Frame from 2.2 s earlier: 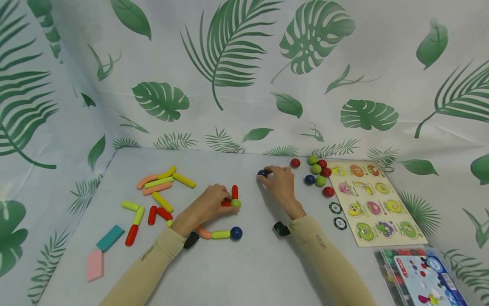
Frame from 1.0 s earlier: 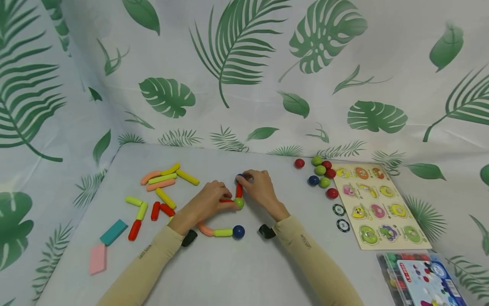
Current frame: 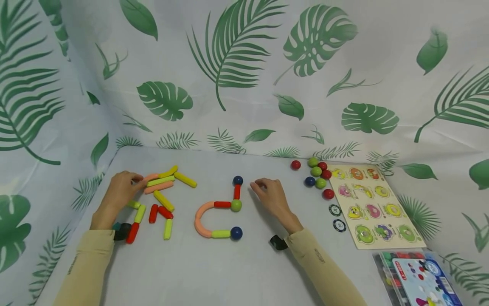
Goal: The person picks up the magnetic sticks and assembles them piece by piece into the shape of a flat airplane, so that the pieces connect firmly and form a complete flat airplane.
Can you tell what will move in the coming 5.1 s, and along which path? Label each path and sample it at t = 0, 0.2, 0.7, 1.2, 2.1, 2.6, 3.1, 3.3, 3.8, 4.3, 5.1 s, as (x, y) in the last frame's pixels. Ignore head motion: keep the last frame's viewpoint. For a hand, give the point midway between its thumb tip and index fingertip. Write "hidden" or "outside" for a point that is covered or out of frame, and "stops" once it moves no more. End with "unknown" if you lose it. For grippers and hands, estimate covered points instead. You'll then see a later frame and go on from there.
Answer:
curved pink magnetic stick: (151, 177) (150, 177) (146, 177) (148, 179) hidden hidden (232, 186) (258, 201) (266, 212) (258, 213) (261, 204)
left hand: (155, 181) (155, 182) (151, 183) (155, 184) (165, 179) (172, 173) (244, 188) (268, 201) (275, 212) (245, 201) (247, 207)
right hand: (260, 184) (262, 184) (268, 186) (274, 189) (273, 189) (275, 190) (285, 194) (289, 195) (292, 196) (283, 200) (271, 206)

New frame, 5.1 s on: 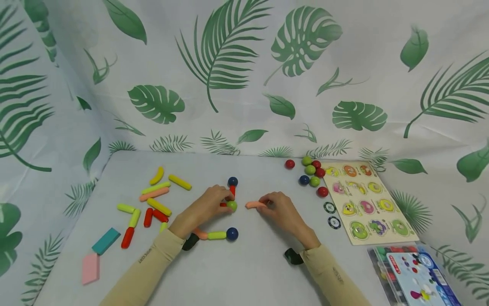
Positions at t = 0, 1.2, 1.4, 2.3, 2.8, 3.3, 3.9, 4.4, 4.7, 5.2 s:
curved pink magnetic stick: (255, 204) (243, 178) stops
red magnetic ball: (290, 164) (290, 164) (290, 164) (290, 164) (288, 165) (274, 179) (262, 185) (260, 186) (256, 186) (255, 185)
left hand: (242, 207) (242, 206) (241, 206) (241, 206) (239, 194) (243, 178) (250, 177) stops
right hand: (266, 205) (254, 177) (253, 177) (296, 160) (294, 164) (280, 178) (268, 185) (266, 185) stops

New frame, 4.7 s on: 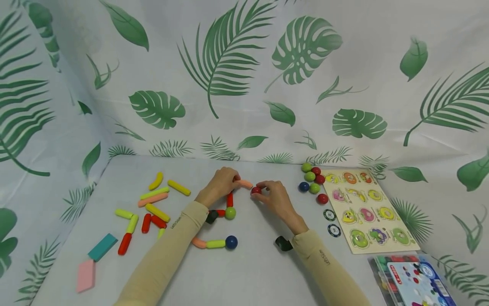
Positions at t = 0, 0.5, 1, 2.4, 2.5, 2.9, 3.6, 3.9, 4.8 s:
long yellow magnetic stick: (180, 188) (180, 188) hidden (228, 191) (241, 196) (260, 211) (258, 214) (256, 214) (261, 203)
left hand: (249, 182) (247, 180) (209, 175) (235, 192) (247, 197) (266, 212) (256, 207) (246, 208) (242, 213)
right hand: (262, 191) (262, 191) (263, 191) (278, 196) (279, 197) (285, 198) (278, 201) (269, 206) (271, 207)

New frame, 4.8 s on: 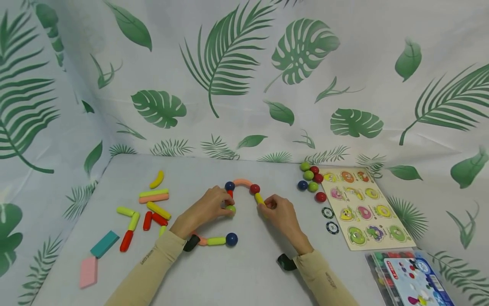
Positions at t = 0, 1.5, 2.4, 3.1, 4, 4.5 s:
red magnetic ball: (320, 197) (320, 197) (314, 199) (279, 211) (262, 219) (260, 219)
left hand: (242, 211) (241, 210) (249, 205) (266, 205) (267, 204) (249, 200)
right hand: (270, 205) (285, 195) (321, 197) (285, 210) (269, 218) (268, 217)

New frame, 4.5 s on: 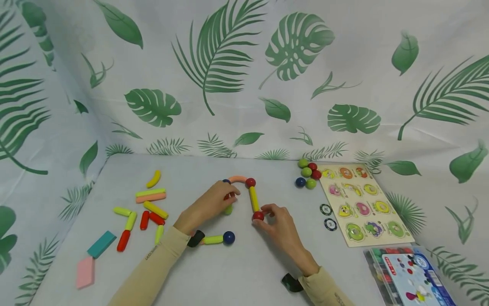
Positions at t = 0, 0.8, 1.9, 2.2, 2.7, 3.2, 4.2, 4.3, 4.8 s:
magnetic stick and ball assembly: (224, 210) (215, 206) (215, 202) (215, 202) (215, 202) (215, 202) (215, 202) (215, 202) (219, 204)
red magnetic ball: (258, 217) (254, 215) (251, 210) (252, 210) (253, 210) (253, 210) (252, 209) stops
short red magnetic stick: (144, 220) (144, 220) (144, 220) (144, 217) (141, 214) (199, 204) (240, 209) stops
left hand: (246, 198) (218, 238) (156, 216) (157, 218) (153, 214) (214, 205) (248, 206) (244, 205) (237, 206)
right hand: (265, 215) (261, 213) (259, 210) stops

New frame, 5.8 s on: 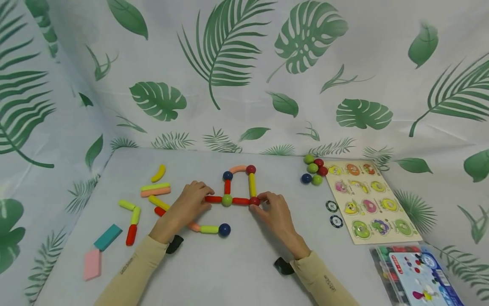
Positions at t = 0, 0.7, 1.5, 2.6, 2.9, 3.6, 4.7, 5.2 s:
magnetic stick and ball assembly: (219, 200) (219, 188) (217, 184) stops
dark blue magnetic ball: (228, 176) (226, 166) stops
curved pink magnetic stick: (238, 168) (236, 158) stops
red magnetic ball: (251, 169) (249, 160) stops
long yellow magnetic stick: (253, 185) (251, 175) stops
red magnetic ball: (254, 201) (252, 189) stops
short red magnetic stick: (241, 201) (239, 189) (238, 185) stops
short red magnetic stick: (160, 212) (160, 212) (160, 212) (164, 215) (170, 215) (240, 232) (240, 230) (226, 227)
left hand: (222, 200) (218, 188) (187, 183) (171, 217) (178, 217) (244, 231) (230, 213) (229, 212)
right hand: (261, 202) (259, 190) (262, 188) (270, 190) (271, 191) (274, 194) (247, 233) (235, 231)

